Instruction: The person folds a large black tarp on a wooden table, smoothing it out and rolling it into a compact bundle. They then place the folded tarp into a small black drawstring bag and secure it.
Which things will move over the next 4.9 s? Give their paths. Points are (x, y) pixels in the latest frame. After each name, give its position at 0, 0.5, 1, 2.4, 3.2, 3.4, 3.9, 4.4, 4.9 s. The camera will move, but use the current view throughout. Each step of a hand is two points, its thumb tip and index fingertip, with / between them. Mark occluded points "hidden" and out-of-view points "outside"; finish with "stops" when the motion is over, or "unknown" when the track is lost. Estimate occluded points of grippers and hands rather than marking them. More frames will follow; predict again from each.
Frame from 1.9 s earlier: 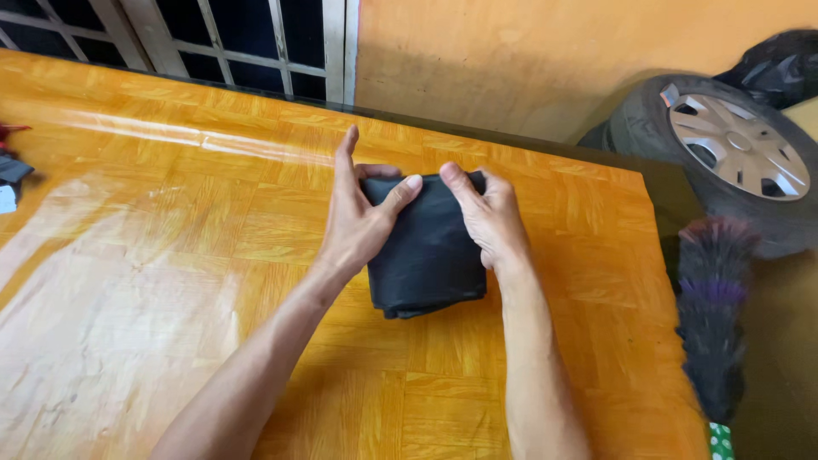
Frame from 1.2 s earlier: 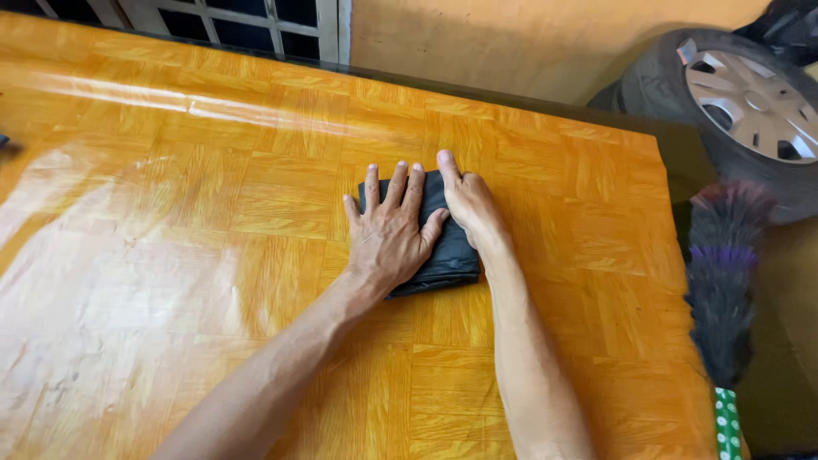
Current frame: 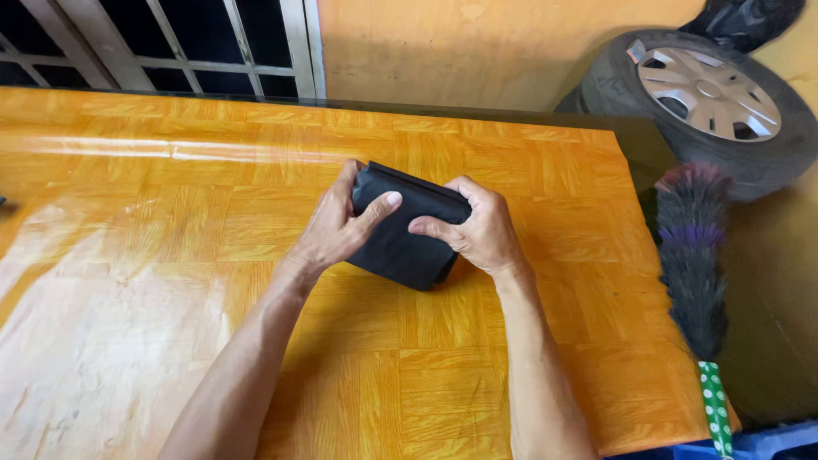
folded black tarp: (406, 230) (381, 222) (386, 217) (401, 234) (390, 273) (395, 236) (405, 228) (410, 232) (402, 250)
left hand: (398, 203)/(379, 185) (345, 166)/(342, 187) (360, 171)/(349, 187) (379, 188)/(367, 194) (396, 202)/(393, 180) (346, 173)/(286, 116) (423, 233)/(398, 190) (418, 246)/(404, 203) (377, 230)/(391, 225)
right hand: (409, 227)/(434, 202) (390, 218)/(458, 172) (420, 190)/(456, 164) (441, 181)/(448, 210) (393, 218)/(405, 214) (443, 185)/(436, 192) (474, 185)/(459, 198) (486, 188)/(461, 202) (468, 206)/(448, 205)

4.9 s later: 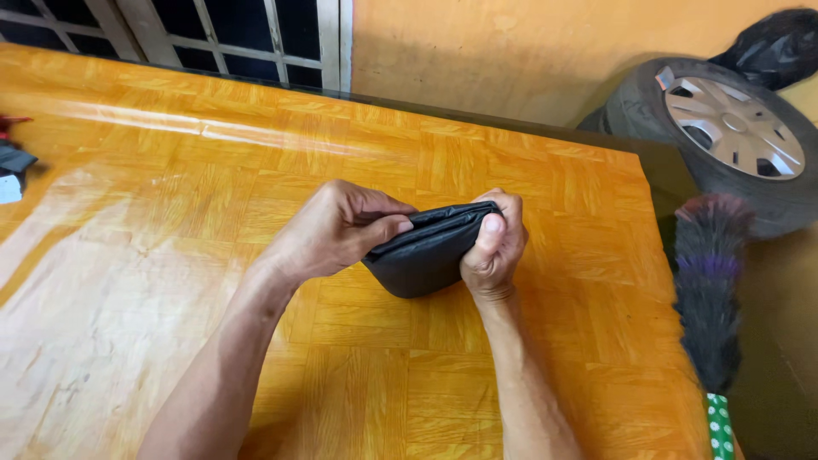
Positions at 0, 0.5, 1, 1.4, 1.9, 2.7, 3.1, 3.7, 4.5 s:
folded black tarp: (427, 250) (414, 255) (416, 252) (427, 250) (442, 234) (421, 250) (421, 252) (414, 240) (407, 242)
left hand: (405, 228)/(418, 224) (388, 229)/(399, 223) (381, 222)/(394, 228) (434, 240)/(407, 193) (452, 244)/(435, 207) (436, 241)/(433, 212) (439, 247)/(430, 211) (400, 195)/(382, 198) (413, 227)/(373, 171)
right hand: (497, 213)/(475, 210) (480, 216)/(463, 211) (478, 210)/(463, 209) (496, 197)/(478, 204) (518, 196)/(494, 207) (454, 189)/(456, 215) (454, 189)/(457, 213) (460, 179)/(451, 208) (437, 188)/(447, 208)

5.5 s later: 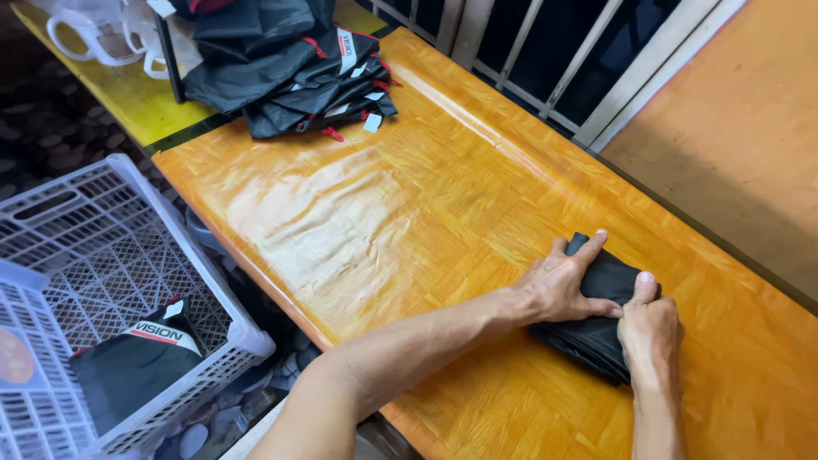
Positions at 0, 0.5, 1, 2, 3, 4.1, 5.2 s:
folded black tarp: (601, 307) (481, 246) (468, 241) (468, 239) (615, 345) (729, 453) (756, 447)
black pouch with red trim: hidden hidden hidden (323, 112) (476, 271) (591, 277) (633, 304)
left hand: (620, 313)/(604, 230) (489, 244)/(464, 172) (312, 90)/(265, 80) (271, 113)/(258, 118) (434, 322)/(448, 302) (668, 331)/(675, 331) (717, 350)/(732, 354)
right hand: (650, 273)/(649, 308) (518, 200)/(529, 226) (499, 195)/(517, 225) (498, 192)/(515, 218) (667, 299)/(670, 331) outside (813, 396)/outside

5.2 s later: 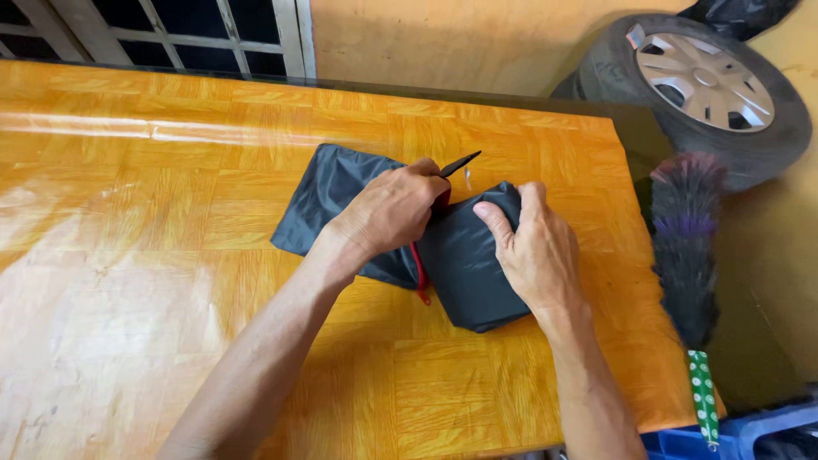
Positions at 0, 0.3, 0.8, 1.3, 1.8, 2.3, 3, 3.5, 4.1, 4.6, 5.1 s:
folded black tarp: (479, 262) (478, 253) (460, 254) (460, 256) (462, 261) (470, 271) (407, 237) (410, 262) (393, 276) hidden hidden
black pouch with red trim: (351, 215) (352, 210) (328, 213) (341, 170) (344, 165) (367, 162) (433, 93) (458, 133) (435, 179) (421, 221) (411, 221)
left hand: (426, 206)/(438, 200) (433, 197)/(442, 191) (419, 218)/(414, 202) (426, 202)/(437, 200) (434, 233)/(449, 180) (460, 229)/(473, 199) (419, 208)/(387, 169) (409, 251)/(386, 206) (393, 271)/(385, 227) (395, 296)/(380, 202) (379, 285)/(369, 238)
right hand: (481, 201)/(517, 199) (432, 223)/(470, 198) (418, 219)/(454, 188) (422, 230)/(447, 199) (439, 226)/(462, 202) (467, 231)/(472, 206) (440, 209)/(468, 196) (439, 254)/(451, 224) (415, 279)/(429, 222) (426, 291)/(437, 238) (408, 284)/(413, 256)

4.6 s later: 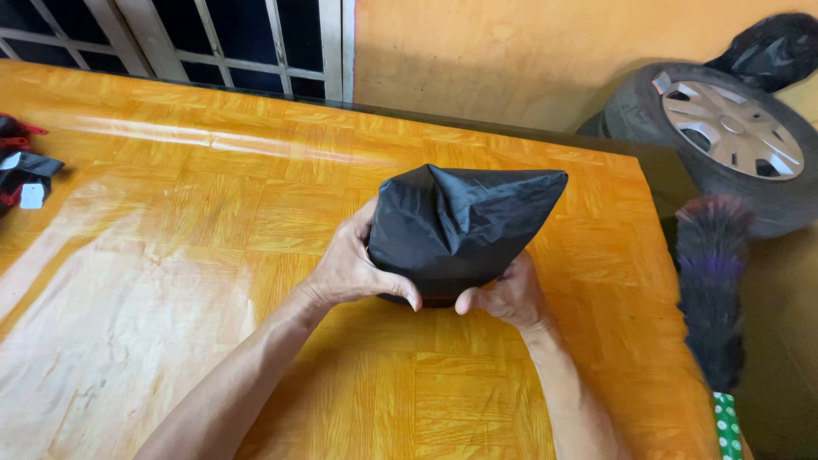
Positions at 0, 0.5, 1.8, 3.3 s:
black pouch with red trim: (454, 234) (442, 234) (442, 245) (431, 208)
left hand: (426, 301)/(419, 212) (408, 293)/(402, 247) (417, 297)/(412, 220) (415, 257)/(392, 230)
right hand: (453, 302)/(466, 252) (434, 295)/(441, 268) (431, 280)/(474, 216) (434, 256)/(469, 233)

